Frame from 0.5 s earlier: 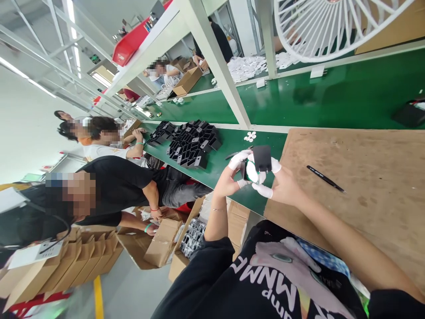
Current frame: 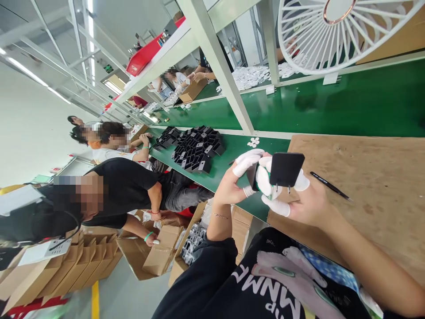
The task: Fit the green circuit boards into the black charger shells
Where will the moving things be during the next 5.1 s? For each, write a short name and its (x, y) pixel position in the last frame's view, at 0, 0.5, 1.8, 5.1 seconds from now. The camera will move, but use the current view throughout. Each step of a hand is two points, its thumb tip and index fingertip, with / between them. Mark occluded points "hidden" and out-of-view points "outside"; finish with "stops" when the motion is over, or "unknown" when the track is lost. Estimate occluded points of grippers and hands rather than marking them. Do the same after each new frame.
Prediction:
black charger shell: (253, 176) hidden (263, 175) (278, 178)
green circuit board with black plug cap: (284, 172) (285, 165) (299, 164) (289, 161)
right hand: (268, 193)/(268, 165) (272, 191)/(275, 159) (279, 189)/(280, 164) (280, 191)/(275, 162)

